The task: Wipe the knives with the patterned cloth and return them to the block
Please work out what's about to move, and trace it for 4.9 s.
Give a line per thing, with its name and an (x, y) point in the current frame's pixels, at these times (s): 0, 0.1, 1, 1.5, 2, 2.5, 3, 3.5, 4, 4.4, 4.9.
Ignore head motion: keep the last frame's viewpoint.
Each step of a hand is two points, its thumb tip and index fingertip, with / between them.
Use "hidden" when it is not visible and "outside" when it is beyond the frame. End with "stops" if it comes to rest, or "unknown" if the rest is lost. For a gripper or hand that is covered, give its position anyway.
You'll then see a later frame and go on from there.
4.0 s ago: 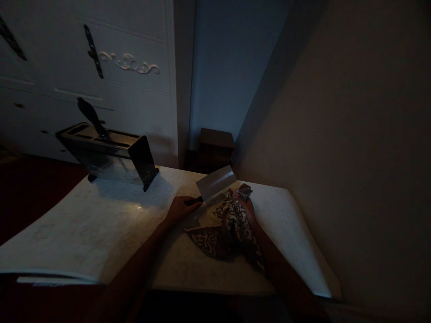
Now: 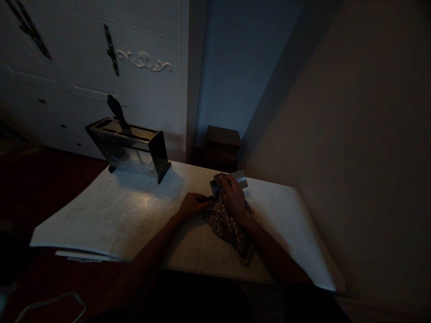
steel cleaver with black handle: hidden (225, 183) (224, 184) (223, 185) (225, 185) (222, 180) (222, 178) (221, 174) (223, 176) (225, 182) (226, 185)
brown and white patterned cloth: (225, 222) (225, 222) (237, 210) (242, 215) (242, 216) (241, 217) (237, 224) (228, 231) (229, 230) (233, 223) (236, 220)
right hand: (226, 191)/(219, 177) (225, 191)/(217, 178) (243, 185)/(239, 173) (247, 187)/(247, 178) (252, 189)/(249, 182) (249, 191)/(246, 185) (236, 191)/(236, 182) (220, 199)/(219, 188) (225, 194)/(224, 187) (247, 186)/(246, 184) (255, 189)/(255, 183)

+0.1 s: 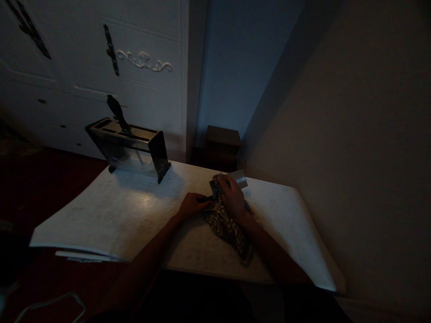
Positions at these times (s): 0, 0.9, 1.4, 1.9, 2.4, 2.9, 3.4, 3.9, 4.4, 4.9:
steel cleaver with black handle: (225, 183) (224, 184) (224, 185) (225, 185) (223, 180) (222, 178) (222, 173) (223, 175) (225, 182) (226, 185)
brown and white patterned cloth: (225, 222) (237, 210) (242, 215) (242, 216) (241, 217) (237, 224) (228, 231) (229, 230) (233, 222) (236, 220)
right hand: (225, 191)/(218, 178) (243, 185)/(239, 173) (247, 187)/(247, 178) (252, 188)/(249, 182) (249, 191)/(246, 185) (236, 191)/(236, 182) (220, 199)/(219, 188) (225, 194)/(224, 187) (247, 186)/(246, 184) (255, 189)/(255, 183)

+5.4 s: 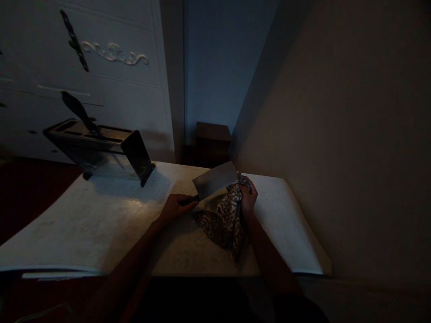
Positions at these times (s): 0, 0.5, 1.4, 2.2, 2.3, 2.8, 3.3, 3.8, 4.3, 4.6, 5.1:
brown and white patterned cloth: (226, 217) (224, 218) (220, 221) (217, 223) (217, 224) (213, 234) (213, 237) (212, 236) (212, 240) (211, 237) (212, 230)
right hand: (240, 185)/(241, 178) (239, 184)/(243, 177) (224, 190)/(226, 176) (218, 193)/(218, 181) (220, 191)/(221, 181) (209, 201)/(207, 188) (208, 207)/(202, 195) (211, 202)/(208, 190) (206, 206)/(201, 194) (209, 203)/(204, 190) (217, 195)/(220, 182)

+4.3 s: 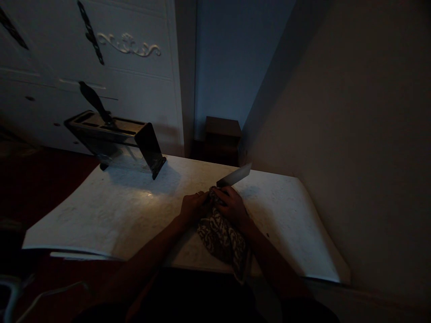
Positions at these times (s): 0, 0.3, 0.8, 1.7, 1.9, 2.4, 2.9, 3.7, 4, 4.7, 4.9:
steel cleaver with black handle: (230, 179) (231, 180) (229, 179) (232, 186) (232, 187) (228, 178) (220, 166) (219, 165) (224, 164) (229, 171) (227, 169)
brown and white patterned cloth: (222, 236) (221, 232) (222, 226) (235, 217) (237, 214) (241, 210) (237, 213) (230, 219) (225, 226) (222, 232) (223, 232)
left hand: (211, 199)/(210, 195) (213, 200)/(211, 196) (214, 201)/(211, 196) (214, 205)/(212, 200) (214, 204)/(212, 199) (213, 200)/(211, 196) (206, 193)/(208, 194) (204, 186)/(212, 190) (206, 183)/(213, 195) stops
right hand: (216, 202)/(211, 189) (219, 199)/(214, 186) (228, 192)/(231, 178) (249, 184)/(249, 173) (256, 182)/(257, 172) (266, 180)/(268, 179) (256, 181)/(255, 181) (241, 182)/(242, 177) (226, 193)/(227, 178) (218, 205)/(214, 189) (220, 202)/(215, 188)

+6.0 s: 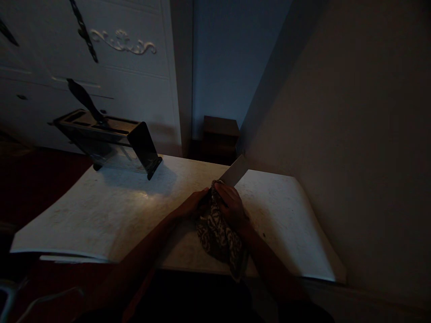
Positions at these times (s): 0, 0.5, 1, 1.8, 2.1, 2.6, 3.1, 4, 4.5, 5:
steel cleaver with black handle: (230, 176) (221, 172) (225, 173) (217, 168) (214, 169) (220, 170) (208, 172) (214, 173) stops
brown and white patterned cloth: (218, 232) (222, 224) (217, 233) (217, 234) (217, 231) (216, 229) stops
left hand: (210, 188)/(207, 204) (204, 184)/(206, 198) (202, 185)/(206, 204) (199, 183)/(205, 196) (198, 183)/(204, 194) (200, 184)/(205, 199) (195, 185)/(197, 194) (199, 185)/(205, 197) stops
right hand: (219, 198)/(215, 184) (236, 188)/(237, 175) (216, 202)/(214, 187) (217, 200)/(213, 188) (221, 196)/(220, 184) (217, 196)/(213, 188) (221, 189)/(223, 184) (217, 197)/(216, 190) (218, 194)/(218, 190) (217, 193)/(221, 189)

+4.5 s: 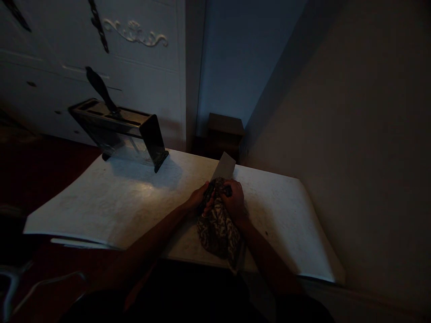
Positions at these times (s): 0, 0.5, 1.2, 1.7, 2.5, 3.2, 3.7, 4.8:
steel cleaver with black handle: (222, 172) (220, 170) (217, 170) (223, 176) (226, 178) (226, 185) (226, 185) (217, 170)
brown and white patterned cloth: (218, 224) (218, 224) (225, 217) (226, 220) (224, 220) (231, 212) stops
left hand: (208, 181)/(214, 195) (206, 180)/(212, 193) (202, 178)/(205, 190) (206, 184)/(206, 195) (208, 187)/(207, 198) (211, 192)/(209, 203) (211, 193)/(208, 203) (202, 178)/(206, 193)
right hand: (223, 190)/(223, 186) (222, 189)/(226, 186) (234, 183)/(238, 180) (236, 183)/(239, 180) (228, 194)/(223, 184) (242, 182)/(243, 171) (246, 182)/(246, 175) (247, 182)/(246, 178)

